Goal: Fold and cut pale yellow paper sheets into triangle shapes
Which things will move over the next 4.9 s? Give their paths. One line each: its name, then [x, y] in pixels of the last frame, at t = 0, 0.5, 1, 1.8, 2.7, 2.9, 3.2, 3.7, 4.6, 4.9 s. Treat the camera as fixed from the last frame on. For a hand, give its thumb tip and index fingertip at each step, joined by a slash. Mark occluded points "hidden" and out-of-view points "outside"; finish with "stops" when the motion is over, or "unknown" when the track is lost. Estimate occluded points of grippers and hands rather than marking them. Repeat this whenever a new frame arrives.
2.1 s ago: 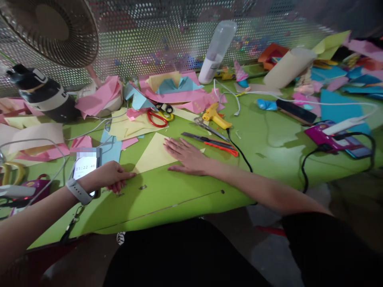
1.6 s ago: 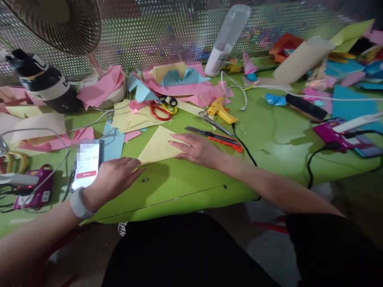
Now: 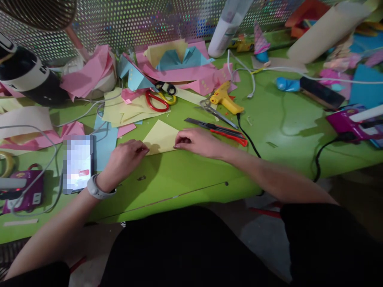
left hand: [146, 149]/[146, 151] [176, 173]/[172, 142] [174, 172]/[174, 141] [174, 173]/[174, 143] [175, 174]/[173, 145] [176, 176]/[174, 146] [175, 175]/[173, 146] [176, 176]/[172, 147] [164, 187]/[147, 152] [165, 188]/[150, 152]
right hand: [175, 147]/[176, 147] [177, 146]/[178, 147] [194, 144]/[197, 145] [186, 139]/[186, 143] [181, 146]/[186, 147] [185, 146]/[191, 146] [200, 141]/[205, 143] [168, 173]/[164, 142] [177, 172]/[173, 140] [195, 170]/[195, 139]

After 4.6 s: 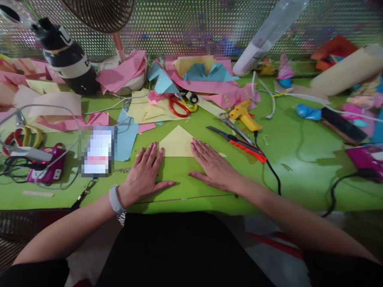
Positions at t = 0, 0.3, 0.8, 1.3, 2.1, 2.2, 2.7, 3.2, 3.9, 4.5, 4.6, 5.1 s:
pale yellow paper triangle: [178, 143] [180, 143] [173, 141] [175, 139] [181, 139] [180, 140] [180, 141] [187, 135] [181, 142] [178, 144] [179, 144] [176, 139]
left hand: [175, 185]/[164, 149] [176, 186]/[167, 150] [175, 187]/[168, 151] [174, 185]/[169, 148] [174, 182]/[171, 146] [172, 183]/[170, 147] [167, 170]/[153, 154] [201, 154]/[180, 161] [153, 157]/[133, 167] [155, 149]/[141, 161] [156, 151]/[144, 162] [170, 158]/[164, 165]
right hand: [188, 174]/[190, 143] [206, 175]/[211, 146] [170, 153]/[182, 157] [170, 159]/[187, 159] [189, 149]/[201, 156] [185, 153]/[197, 160] [196, 155]/[209, 161] [197, 153]/[209, 161] [196, 155]/[210, 162] [195, 153]/[202, 155] [193, 157]/[196, 152] [190, 152]/[197, 154]

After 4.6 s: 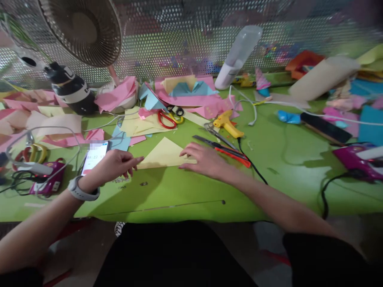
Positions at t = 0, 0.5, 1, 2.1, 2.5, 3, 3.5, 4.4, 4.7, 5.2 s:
pale yellow paper triangle: [165, 155] [161, 150] [158, 151] [159, 156] [159, 157] [159, 157] [160, 157] [159, 157] [156, 152] [158, 148]
left hand: [144, 162]/[134, 172] [153, 168]/[152, 174] [155, 143]/[157, 149] [152, 149]/[156, 157] [154, 150]/[156, 157] [155, 151]/[157, 158] [158, 160]/[161, 160] [159, 162]/[158, 165] [160, 163]/[162, 167] [156, 166]/[161, 147]
right hand: [180, 166]/[183, 161] [173, 162]/[182, 163] [183, 137]/[185, 131] [179, 161]/[169, 158] [179, 161]/[172, 156] [178, 162]/[172, 156] [178, 161]/[171, 155] [178, 161]/[173, 157] [175, 155]/[175, 154] [176, 149]/[182, 148]

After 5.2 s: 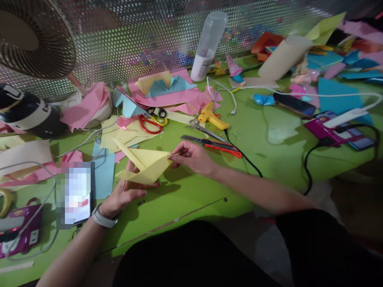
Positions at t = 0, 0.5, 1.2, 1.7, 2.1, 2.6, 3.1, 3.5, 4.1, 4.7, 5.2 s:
left hand: [151, 189]/[152, 161] [150, 177]/[123, 147] [148, 173]/[146, 178] [146, 171]/[144, 175] [146, 171]/[144, 177] [146, 172]/[145, 177] [147, 173]/[146, 175] [146, 173]/[137, 168] [148, 175]/[144, 167] [142, 171]/[142, 175] [141, 170]/[141, 176]

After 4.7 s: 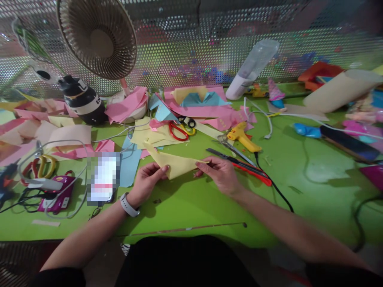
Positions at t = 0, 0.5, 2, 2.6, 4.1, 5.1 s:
pale yellow paper triangle: [174, 165] [174, 163] [161, 152] [164, 154] [164, 151] [170, 162]
left hand: [168, 168]/[166, 172] [167, 167]/[165, 173] [156, 160]/[153, 167] [158, 162]/[157, 168] [161, 164]/[157, 159] [167, 161]/[164, 154]
right hand: [196, 167]/[195, 166] [199, 161]/[196, 163] [180, 151]/[182, 153] [168, 165]/[173, 167] [187, 141]/[184, 146] [250, 137]/[244, 131]

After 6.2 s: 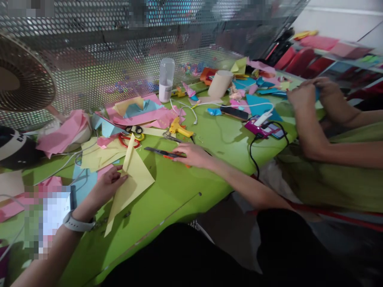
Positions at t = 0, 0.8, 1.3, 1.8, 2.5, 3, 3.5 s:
pale yellow paper triangle: [132, 179] [133, 172] [132, 173] [131, 175] [130, 172] [131, 168] [130, 171]
red and yellow scissors: [129, 140] [129, 140] [129, 140] [130, 142] [152, 137] [171, 140] [184, 159]
left hand: [131, 176]/[127, 170] [125, 203]/[125, 182] [118, 208]/[133, 189] [119, 207]/[131, 193] [114, 206]/[126, 190] [109, 202]/[123, 186] [106, 202]/[121, 185]
right hand: [174, 159]/[171, 154] [190, 143]/[186, 141] [154, 150]/[154, 147] [139, 147]/[135, 138] [147, 141]/[157, 140] [174, 142]/[178, 143] [175, 170]/[188, 173]

